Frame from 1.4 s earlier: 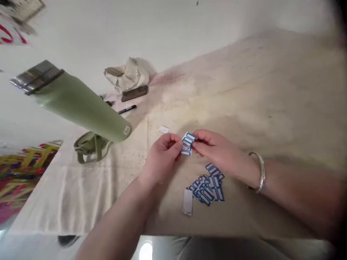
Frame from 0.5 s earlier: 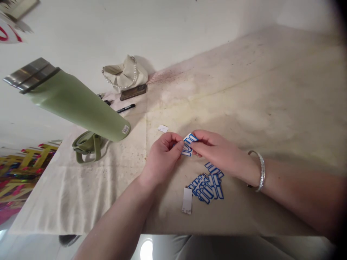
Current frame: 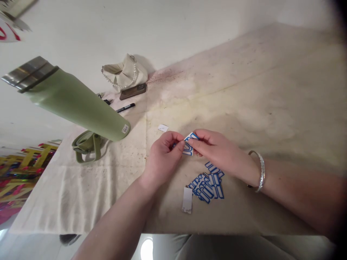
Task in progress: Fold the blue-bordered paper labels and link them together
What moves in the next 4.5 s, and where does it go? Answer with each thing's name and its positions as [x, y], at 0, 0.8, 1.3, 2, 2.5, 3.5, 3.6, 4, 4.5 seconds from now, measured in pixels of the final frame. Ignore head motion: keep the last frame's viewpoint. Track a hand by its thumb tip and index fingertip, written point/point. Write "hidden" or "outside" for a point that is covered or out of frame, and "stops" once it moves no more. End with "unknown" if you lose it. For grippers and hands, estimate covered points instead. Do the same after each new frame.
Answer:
blue-bordered label piece: [189, 144] [190, 144] [191, 145] [191, 145] [190, 149] [184, 144] [184, 144] [183, 145] [180, 146]
left hand: [185, 143]/[184, 143] [187, 144]/[186, 144] [188, 144]/[187, 144] [188, 148]/[188, 146] [188, 150]/[190, 147] [178, 148]/[187, 142] [178, 148]/[186, 143] [179, 149]/[188, 142] [183, 147]/[187, 142]
right hand: [188, 140]/[196, 149] [188, 140]/[197, 149] [189, 142]/[194, 149] [191, 144]/[196, 151] [191, 149]/[194, 155] [192, 140]/[187, 143] [192, 140]/[187, 142] [192, 140]/[187, 142] [186, 147]/[186, 145]

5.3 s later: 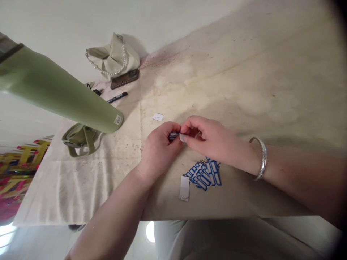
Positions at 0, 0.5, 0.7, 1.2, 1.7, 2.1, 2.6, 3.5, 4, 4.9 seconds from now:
blue-bordered label piece: [177, 136] [180, 135] [180, 134] [181, 135] [182, 137] [183, 140] [184, 142] [185, 146] [187, 148] [189, 154]
left hand: [181, 137]/[184, 133] [182, 138]/[185, 134] [182, 138]/[185, 134] [183, 139]/[185, 136] [183, 142]/[186, 139] [183, 145]/[184, 142] [184, 148]/[184, 146] [187, 152]/[183, 151] [189, 155]/[183, 153] [193, 158]/[181, 156]
right hand: [183, 137]/[183, 136] [186, 136]/[186, 137] [185, 134]/[186, 136] [186, 135]/[187, 138] [186, 137]/[188, 139] [188, 139]/[189, 141] [188, 140]/[191, 143] [189, 143]/[192, 144] [189, 144]/[193, 146] [188, 148]/[193, 149]

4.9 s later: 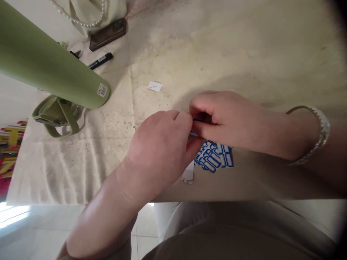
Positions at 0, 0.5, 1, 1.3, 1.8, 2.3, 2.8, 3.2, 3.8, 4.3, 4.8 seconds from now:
blue-bordered label piece: [194, 131] [194, 134] hidden hidden hidden hidden [186, 105] [200, 94] [200, 94] [203, 88] [198, 88]
pile of blue-bordered labels: [214, 156] [214, 156] [214, 156] [214, 156] [214, 156] [214, 156] [214, 156] [214, 156] [218, 154] [219, 105] [214, 106]
left hand: [199, 136]/[184, 134] [198, 138]/[183, 136] [200, 143]/[184, 141] [201, 151]/[187, 146] [203, 151]/[192, 149] [188, 132]/[186, 134] [192, 110]/[186, 95] [184, 104]/[187, 97] [228, 184]/[201, 125] [222, 105]/[197, 76] [154, 87]/[148, 78]
right hand: [193, 124]/[199, 125] [194, 125]/[199, 126] [194, 129]/[197, 130] [192, 133]/[198, 131] [194, 136]/[198, 132] [193, 127]/[198, 127] [195, 97]/[197, 103] [208, 65]/[203, 77] [210, 57]/[205, 76] [215, 51]/[208, 72] [221, 46]/[214, 67]

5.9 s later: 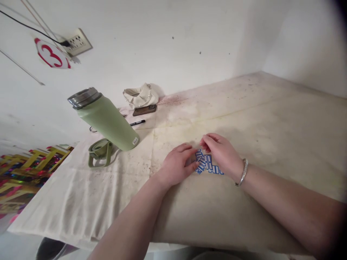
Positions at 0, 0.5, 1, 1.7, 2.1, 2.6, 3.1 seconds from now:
right hand: [202, 137]/[201, 144] [200, 139]/[199, 147] [200, 141]/[198, 148] [199, 141]/[198, 149] [198, 141]/[197, 150] stops

